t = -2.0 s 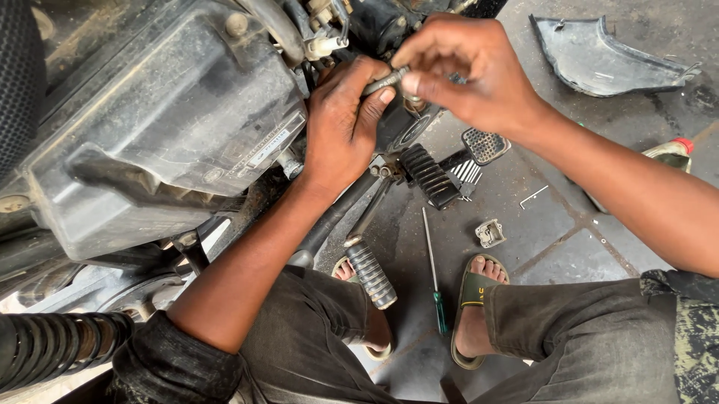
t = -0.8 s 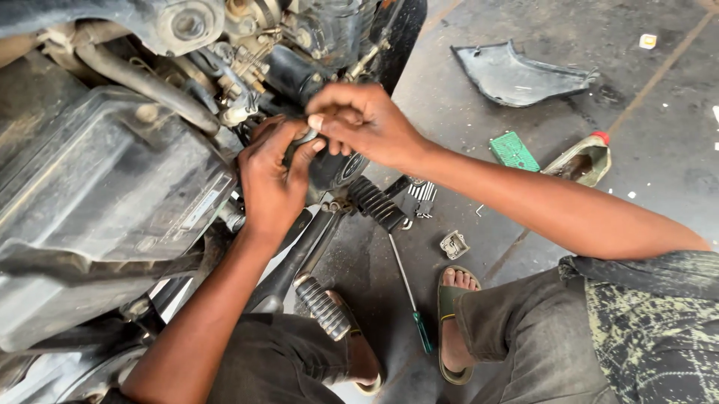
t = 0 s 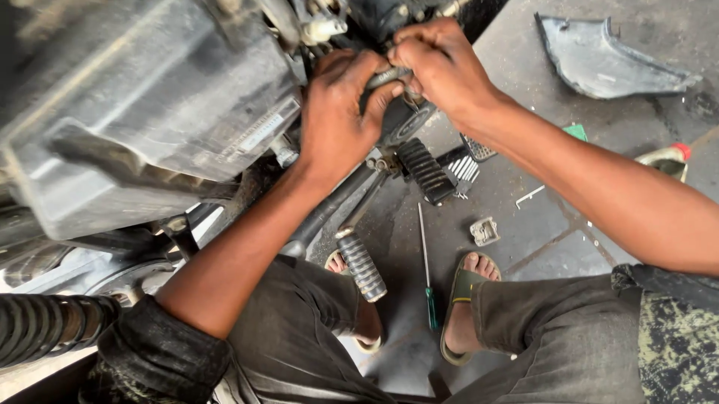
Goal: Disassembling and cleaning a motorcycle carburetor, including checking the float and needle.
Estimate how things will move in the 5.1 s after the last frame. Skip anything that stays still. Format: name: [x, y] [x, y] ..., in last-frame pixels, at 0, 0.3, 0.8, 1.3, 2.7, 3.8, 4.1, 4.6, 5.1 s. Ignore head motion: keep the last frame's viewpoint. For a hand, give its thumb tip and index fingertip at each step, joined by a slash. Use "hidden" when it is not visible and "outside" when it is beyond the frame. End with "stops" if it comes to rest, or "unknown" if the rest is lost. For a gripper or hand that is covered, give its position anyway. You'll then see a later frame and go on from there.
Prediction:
metal carburetor float bowl: [484, 232] [484, 232] [484, 232] hidden [494, 209] [594, 275] [602, 306] [616, 233] [608, 225]
left hand: [397, 86]/[384, 75] [406, 96]/[394, 80] [384, 124]/[361, 115] [519, 195]/[553, 172] [443, 337]/[454, 317] [516, 292]/[519, 204] [556, 279]/[562, 183] [537, 234]/[552, 158] [535, 226]/[554, 153]
right hand: [397, 51]/[407, 73] [409, 84]/[403, 87] unknown

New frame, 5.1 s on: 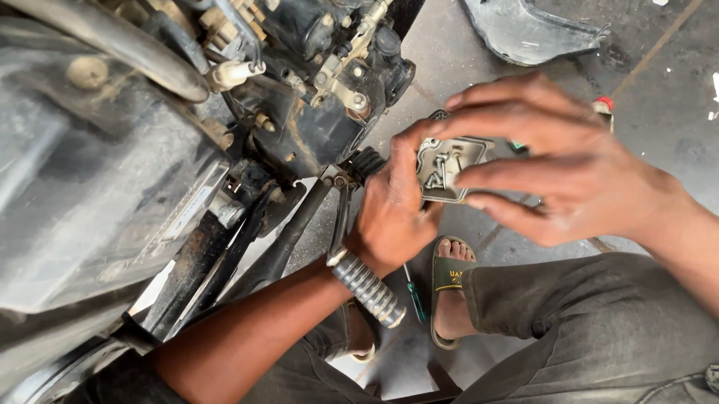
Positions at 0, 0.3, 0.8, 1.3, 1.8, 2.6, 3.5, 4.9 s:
metal carburetor float bowl: [452, 169] [425, 162] [433, 164] [437, 162] [437, 165] [434, 164] [437, 154] [450, 162]
left hand: [440, 190]/[428, 117] [430, 176]/[397, 114] [434, 182]/[410, 124] [438, 179]/[413, 122] [437, 177]/[413, 121] [440, 178]/[406, 126] [436, 184]/[412, 100] [430, 183]/[429, 87]
right hand: [471, 203]/[471, 186] [450, 202]/[441, 168] [459, 196]/[454, 176] [458, 184]/[448, 171] [459, 180]/[453, 173] [462, 183]/[451, 177] [439, 206]/[439, 154] [476, 169]/[467, 158]

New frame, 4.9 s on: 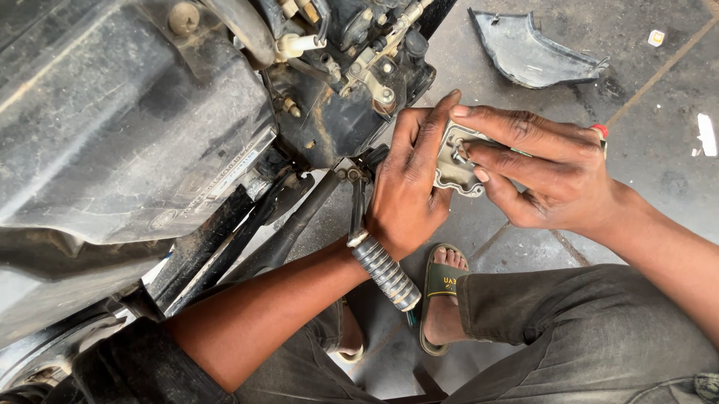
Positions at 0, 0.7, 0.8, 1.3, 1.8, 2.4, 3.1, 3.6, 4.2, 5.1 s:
metal carburetor float bowl: [462, 159] [435, 159] [435, 159] [434, 159] [431, 161] [429, 161] [425, 167] [421, 167] [430, 168] [436, 170]
left hand: [440, 180]/[449, 87] [415, 180]/[420, 102] [414, 181]/[417, 103] [418, 179]/[429, 110] [423, 175]/[423, 118] [421, 174]/[420, 120] [422, 176]/[420, 130] [416, 173]/[417, 130] [431, 179]/[431, 141] [433, 183]/[428, 147]
right hand: [486, 167]/[478, 156] [460, 178]/[448, 162] [461, 177]/[450, 162] [448, 175]/[442, 161] [455, 176]/[436, 162] [444, 182]/[429, 161] [432, 180]/[429, 164] [427, 180]/[432, 167] [447, 182]/[449, 167] [497, 118]/[495, 117]

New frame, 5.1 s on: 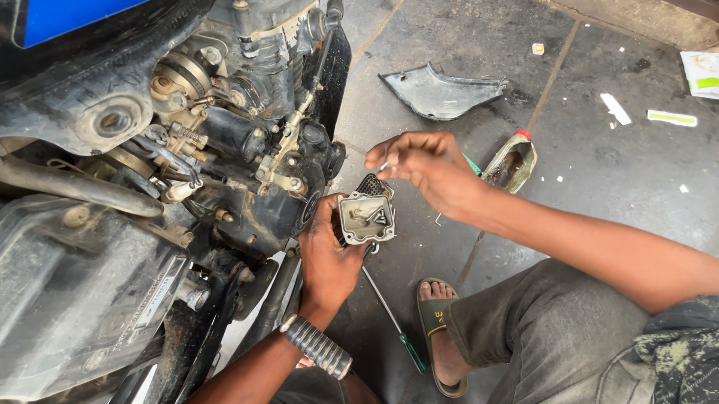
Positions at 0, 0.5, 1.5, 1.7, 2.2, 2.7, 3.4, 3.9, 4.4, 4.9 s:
left hand: [368, 231]/[352, 202] [369, 231]/[352, 202] [366, 226]/[334, 180] [365, 228]/[335, 177] [373, 236]/[344, 192] [373, 235]/[350, 195] [376, 237]/[350, 194] [377, 238]/[348, 192] [376, 239]/[351, 195] [375, 236]/[351, 199]
right hand: [397, 164]/[393, 165] [393, 157]/[391, 160] [369, 202]/[387, 215] [369, 204]/[386, 215] [364, 214]/[386, 224] [365, 210]/[387, 222] [363, 215]/[389, 223] [363, 215]/[392, 221] [363, 216]/[378, 219] [424, 104]/[392, 146]

